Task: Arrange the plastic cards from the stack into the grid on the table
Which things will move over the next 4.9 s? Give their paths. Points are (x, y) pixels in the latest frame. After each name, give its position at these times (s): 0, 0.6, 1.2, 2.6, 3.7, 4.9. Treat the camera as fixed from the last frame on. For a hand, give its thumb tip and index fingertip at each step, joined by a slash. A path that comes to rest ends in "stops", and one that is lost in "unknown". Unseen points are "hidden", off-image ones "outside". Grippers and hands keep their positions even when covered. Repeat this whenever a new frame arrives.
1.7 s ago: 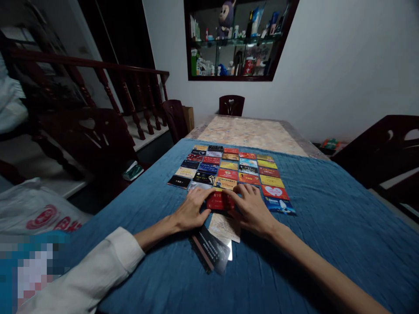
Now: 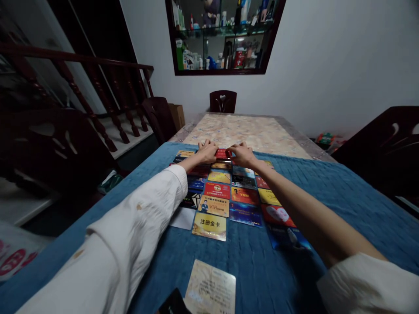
beige and gold plastic card: (211, 287) (211, 287) (211, 287) (211, 287) (215, 286) (217, 250)
left hand: (214, 158)/(218, 155) (213, 159)/(217, 158) (213, 160)/(217, 160) (214, 189)/(216, 191) (201, 288)/(206, 283) (197, 256)/(214, 245)
right hand: (231, 157)/(225, 153) (232, 160)/(225, 155) (231, 160)/(225, 154) (233, 186)/(229, 187) outside/(218, 281) (234, 258)/(218, 241)

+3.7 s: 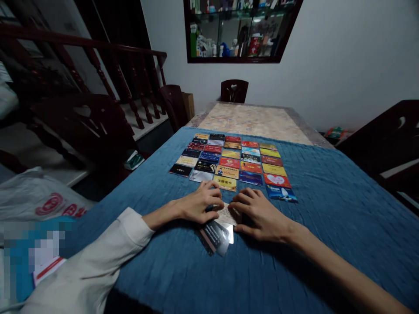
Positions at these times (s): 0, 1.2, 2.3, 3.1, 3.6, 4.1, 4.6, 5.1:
beige and gold plastic card: (227, 215) (229, 196) (227, 196) (223, 186) (201, 170) (186, 161) stops
left hand: (218, 215)/(221, 213) (215, 199)/(227, 192) (213, 197)/(224, 187) (211, 192)/(222, 177) (191, 175)/(200, 163) (178, 165)/(185, 158) (178, 164)/(185, 161) (179, 165)/(185, 164)
right hand: (232, 228)/(229, 213) (241, 201)/(230, 191) (240, 201)/(230, 187) (234, 193)/(230, 179) (209, 179)/(209, 168) (192, 164)/(194, 161) stops

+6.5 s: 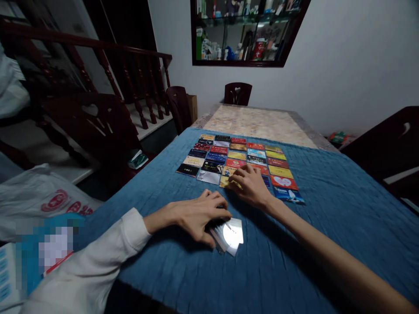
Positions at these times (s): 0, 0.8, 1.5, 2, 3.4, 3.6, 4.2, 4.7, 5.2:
black card with magnetic stripe: (221, 235) (221, 208) (221, 204) (221, 203) (222, 189) (222, 188) (224, 186) (228, 178) (231, 155)
black card with white text: (232, 245) hidden hidden hidden (226, 205) stops
left hand: (215, 251)/(231, 222) (222, 218)/(220, 208) (215, 213)/(218, 203) (211, 211)/(216, 207) (209, 190)/(218, 184) (209, 189)/(218, 183) (209, 188)/(218, 178) (215, 186)/(225, 169) (217, 161)/(226, 148)
right hand: (230, 183)/(229, 182) (228, 210)/(224, 201) (231, 212)/(226, 203) (231, 211)/(227, 204) (235, 191)/(224, 185) (233, 192)/(225, 183) (234, 190)/(228, 179) (237, 184)/(232, 171) (237, 162)/(233, 150)

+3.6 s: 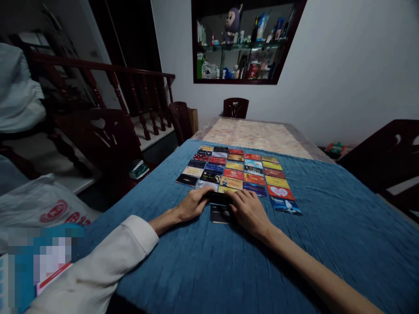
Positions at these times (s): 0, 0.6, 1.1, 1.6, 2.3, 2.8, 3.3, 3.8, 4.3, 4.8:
black card with magnetic stripe: (219, 198) (221, 195) (225, 188) (228, 165) (224, 145) (221, 147) stops
left hand: (208, 199)/(216, 193) (208, 198)/(216, 188) (213, 196)/(222, 179) (216, 172)/(224, 159) (215, 151)/(219, 145) (213, 150)/(217, 148) (213, 152)/(218, 150) (212, 150)/(218, 149) (217, 151)/(220, 150) (221, 165)/(225, 165)
right hand: (231, 202)/(223, 193) (232, 200)/(225, 189) (234, 194)/(229, 181) (235, 172)/(230, 161) (229, 151)/(226, 145) (226, 150)/(224, 148) (227, 152)/(224, 149) (228, 152)/(225, 148) (229, 150)/(228, 151) (230, 162)/(229, 163)

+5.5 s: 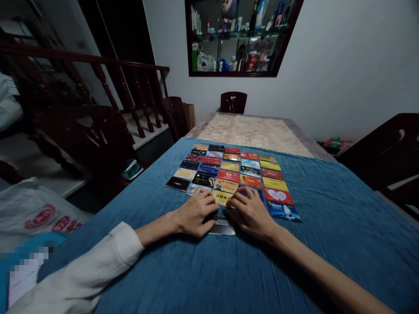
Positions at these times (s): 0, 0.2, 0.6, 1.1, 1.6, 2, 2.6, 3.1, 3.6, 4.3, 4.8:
black card with white text: (221, 225) (220, 225) (218, 228) (220, 227) (222, 218) (221, 209) (219, 208) (220, 206) (222, 202) (224, 165) (220, 146)
left hand: (215, 222)/(219, 214) (213, 230)/(216, 219) (213, 240)/(216, 221) (214, 236)/(213, 225) (214, 214)/(213, 218) (205, 211)/(219, 207) (207, 210)/(216, 203) (207, 207)/(216, 200) (210, 208)/(220, 191) (210, 169)/(219, 156) (209, 151)/(217, 141)
right hand: (228, 209)/(225, 207) (224, 225)/(223, 215) (222, 239)/(221, 220) (224, 240)/(222, 221) (230, 217)/(226, 217) (234, 214)/(225, 209) (234, 212)/(222, 201) (231, 211)/(224, 199) (235, 207)/(228, 193) (233, 172)/(227, 157) (226, 152)/(223, 142)

